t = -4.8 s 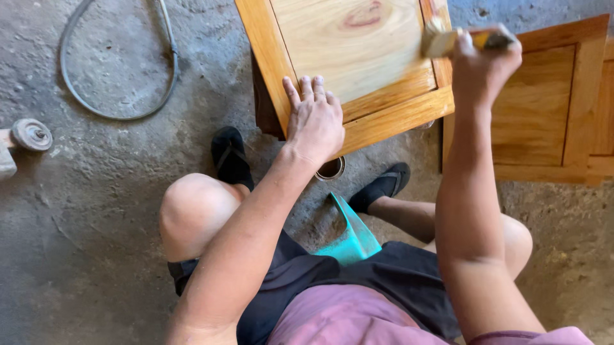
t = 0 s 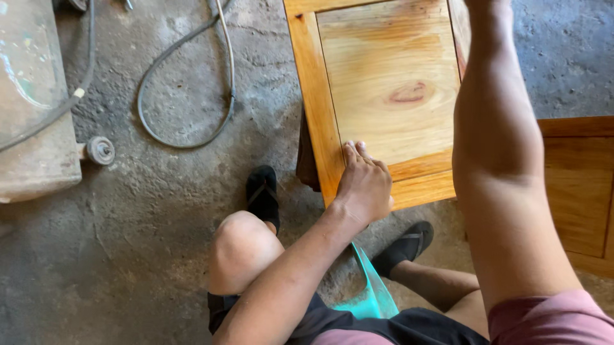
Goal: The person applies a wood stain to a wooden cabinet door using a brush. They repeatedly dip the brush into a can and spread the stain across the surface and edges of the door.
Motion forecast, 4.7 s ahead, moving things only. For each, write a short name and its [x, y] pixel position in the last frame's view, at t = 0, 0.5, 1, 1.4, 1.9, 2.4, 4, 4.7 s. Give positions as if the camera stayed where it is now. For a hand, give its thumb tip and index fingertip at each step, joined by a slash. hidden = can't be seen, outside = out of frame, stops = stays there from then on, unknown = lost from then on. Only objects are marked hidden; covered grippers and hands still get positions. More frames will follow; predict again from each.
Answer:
paintbrush with yellow handle: hidden hidden hidden [381, 197] [337, 272] [356, 295] [371, 224] [553, 219]
left hand: [382, 193]/[368, 156] [381, 191]/[368, 156] [381, 189]/[372, 169] [348, 148]/[345, 151] [360, 173]/[354, 170] [367, 179]/[352, 184] unknown

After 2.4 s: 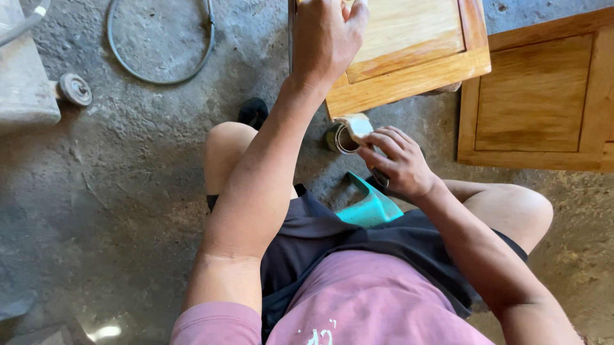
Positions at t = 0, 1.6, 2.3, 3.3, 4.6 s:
paintbrush with yellow handle: [366, 143] [367, 138] [530, 53] [405, 27] outside
right hand: [362, 171]/[353, 154] [375, 137]/[377, 135] [535, 54]/[541, 50] [407, 26]/[405, 24] outside

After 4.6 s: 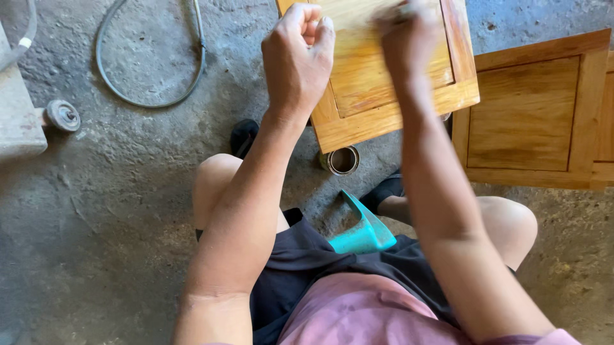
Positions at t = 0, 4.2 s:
right hand: [392, 7]/[393, 12] outside

